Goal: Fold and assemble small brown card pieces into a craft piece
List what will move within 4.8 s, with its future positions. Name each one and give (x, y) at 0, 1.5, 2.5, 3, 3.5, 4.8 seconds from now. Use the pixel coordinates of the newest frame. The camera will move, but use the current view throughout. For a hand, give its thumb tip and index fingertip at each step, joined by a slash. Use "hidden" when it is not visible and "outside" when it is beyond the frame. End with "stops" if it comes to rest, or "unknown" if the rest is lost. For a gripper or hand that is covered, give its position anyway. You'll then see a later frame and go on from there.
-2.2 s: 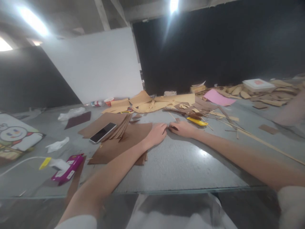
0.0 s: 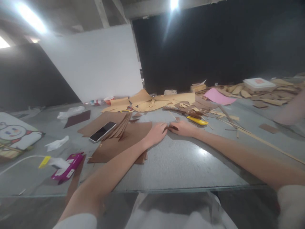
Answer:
left hand: (167, 130)/(167, 132) (166, 130)/(168, 132) (167, 129)/(167, 131) (165, 128)/(170, 124) (165, 130)/(170, 127) (165, 130)/(171, 128)

